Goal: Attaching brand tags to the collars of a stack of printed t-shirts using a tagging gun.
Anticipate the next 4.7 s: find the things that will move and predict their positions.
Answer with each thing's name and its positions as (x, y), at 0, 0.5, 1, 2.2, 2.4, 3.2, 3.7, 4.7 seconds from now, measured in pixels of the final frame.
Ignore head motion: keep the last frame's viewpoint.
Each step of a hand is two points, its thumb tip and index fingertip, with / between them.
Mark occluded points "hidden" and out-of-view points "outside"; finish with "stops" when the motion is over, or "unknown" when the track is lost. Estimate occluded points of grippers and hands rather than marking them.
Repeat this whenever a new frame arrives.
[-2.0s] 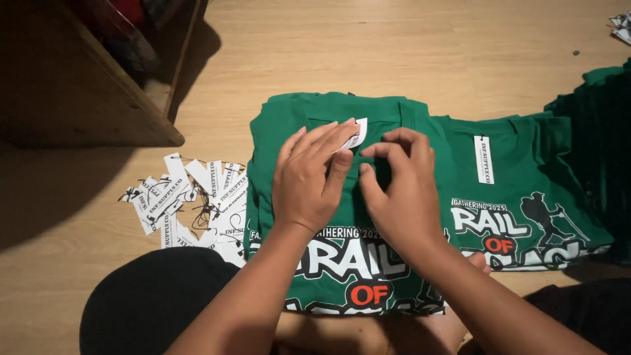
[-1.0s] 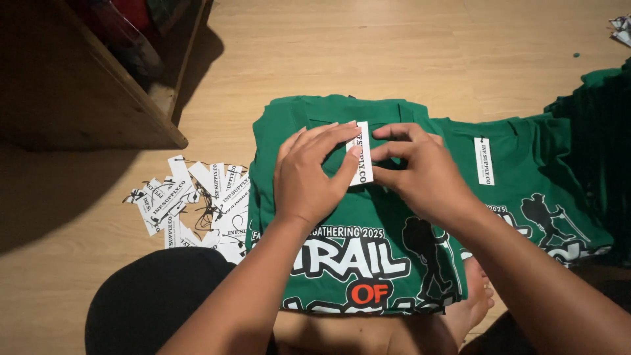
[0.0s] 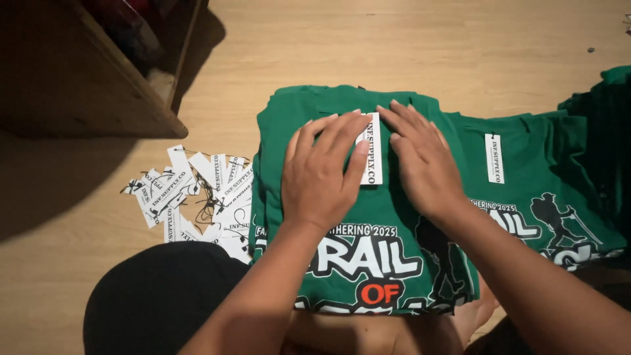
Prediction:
left hand: (364, 144)/(370, 118) (343, 139)/(343, 102) (343, 149)/(334, 108) (270, 116)/(260, 104) (272, 113)/(250, 117) (264, 105)/(251, 103) (324, 124)/(306, 95) (348, 144)/(337, 105)
right hand: (397, 139)/(376, 109) (392, 150)/(389, 113) (411, 155)/(419, 115) (452, 124)/(454, 141) (447, 133)/(461, 135) (445, 123)/(450, 132) (420, 125)/(431, 109) (403, 151)/(405, 118)

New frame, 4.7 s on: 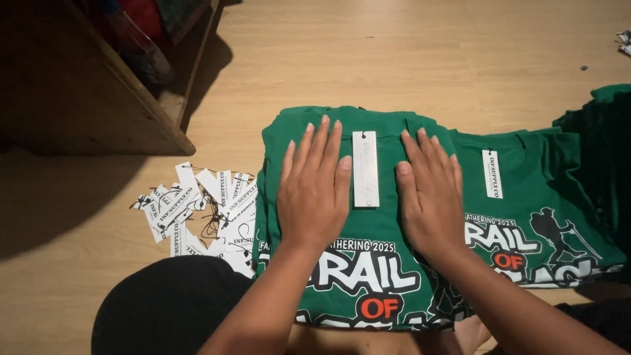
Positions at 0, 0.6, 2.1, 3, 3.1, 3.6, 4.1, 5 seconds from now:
white brand hang tag: (366, 169) (365, 168) (357, 162) (365, 168) (363, 170) (354, 161) (354, 161) (363, 168)
left hand: (347, 160)/(337, 122) (389, 189)/(345, 123) (382, 192)/(357, 133) (369, 165)/(372, 143) (370, 169)/(372, 142) (375, 176)/(368, 141) (374, 176)/(367, 142) (363, 164)/(368, 142)
right hand: (401, 165)/(403, 134) (400, 168)/(404, 136) (388, 188)/(374, 154) (396, 168)/(386, 160) (397, 166)/(387, 148) (397, 171)/(381, 149) (395, 173)/(372, 152) (392, 171)/(378, 171)

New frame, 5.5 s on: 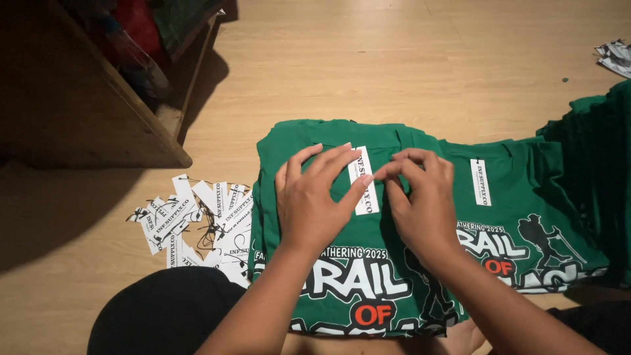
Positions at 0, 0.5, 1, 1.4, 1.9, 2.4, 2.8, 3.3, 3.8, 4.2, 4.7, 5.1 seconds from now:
left hand: (368, 180)/(359, 154) (360, 184)/(356, 151) (354, 132)/(345, 128) (334, 147)/(329, 135) (282, 142)/(286, 133) (283, 144)/(281, 136) (288, 143)/(272, 137) (278, 153)/(256, 132) (278, 135)/(238, 120) (269, 188)/(255, 152) (307, 173)/(301, 144) (391, 232)/(358, 136)
right hand: (387, 182)/(381, 181) (431, 171)/(423, 157) (379, 138)/(376, 136) (380, 154)/(376, 142) (430, 149)/(431, 137) (418, 156)/(424, 133) (415, 149)/(426, 141) (428, 147)/(430, 158) (426, 142)/(444, 152) (447, 184)/(458, 153) (427, 193)/(423, 157) (386, 185)/(370, 153)

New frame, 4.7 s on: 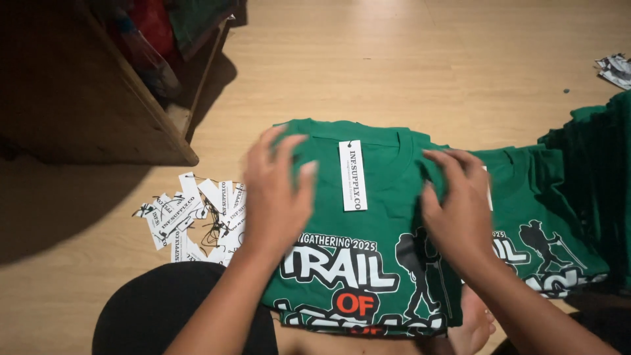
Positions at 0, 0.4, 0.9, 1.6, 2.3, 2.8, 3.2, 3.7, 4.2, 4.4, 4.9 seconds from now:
left hand: (310, 166)/(304, 138) (390, 226)/(360, 132) (390, 210)/(355, 141) (385, 193)/(354, 142) (391, 209)/(356, 137) (393, 205)/(358, 141) (391, 203)/(357, 140) (382, 190)/(351, 133) (388, 194)/(357, 142) (384, 190)/(356, 145) (374, 171)/(357, 137)
right hand: (428, 190)/(423, 154) (387, 181)/(372, 149) (386, 184)/(370, 151) (385, 179)/(368, 158) (388, 185)/(376, 162) (390, 178)/(380, 152) (389, 180)/(380, 153) (389, 179)/(370, 156) (413, 157)/(395, 149) (381, 148)/(378, 126) (418, 134)/(425, 112)

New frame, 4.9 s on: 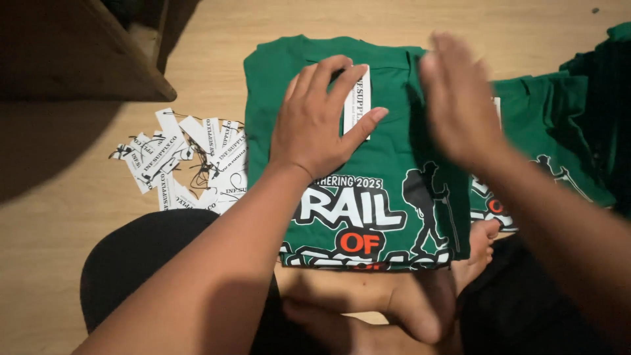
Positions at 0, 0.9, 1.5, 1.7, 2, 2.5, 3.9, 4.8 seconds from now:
folded green printed t-shirt: (357, 153) (353, 161) (357, 163) (361, 161) (361, 161) (358, 161) (366, 164) (366, 164)
white brand hang tag: (356, 102) (334, 108) (337, 109) (341, 107) (338, 109) (335, 109) (339, 121) (350, 120)
left hand: (379, 107)/(361, 67) (259, 193)/(244, 196) (260, 190)/(245, 214) (268, 204)/(254, 208) (265, 220)/(263, 220) (265, 223)/(253, 235) (325, 141)/(305, 112) (357, 176)/(356, 105)
right hand: (432, 63)/(439, 39) (462, 230)/(467, 227) (464, 230)/(473, 237) (469, 238)/(464, 230) (474, 242)/(472, 239) (480, 241)/(472, 249) (453, 161)/(460, 132) (376, 139)/(376, 102)

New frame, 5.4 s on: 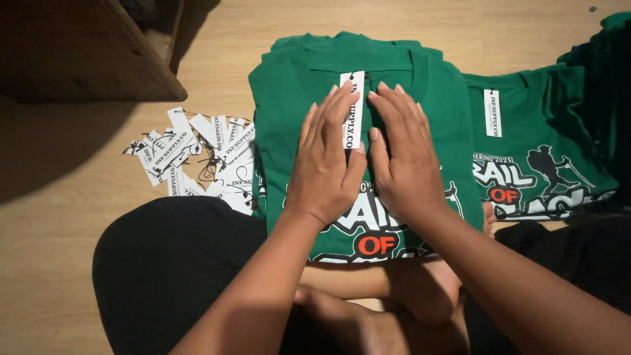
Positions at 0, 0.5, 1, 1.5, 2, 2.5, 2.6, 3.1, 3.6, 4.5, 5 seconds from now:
left hand: (358, 150)/(354, 96) (369, 143)/(355, 100) (367, 145)/(362, 100) (370, 143)/(354, 96) (370, 151)/(362, 103) (352, 156)/(366, 106) (351, 156)/(366, 106) (369, 147)/(365, 105) (371, 144)/(364, 105) (373, 143)/(366, 107) (375, 149)/(366, 107)
right hand: (373, 135)/(373, 97) (373, 137)/(374, 95) (373, 139)/(372, 104) (373, 139)/(374, 98) (376, 139)/(377, 104) (376, 141)/(380, 100) (377, 139)/(380, 101) (374, 141)/(376, 111) (372, 141)/(374, 107) (374, 141)/(375, 118) (377, 142)/(388, 107)

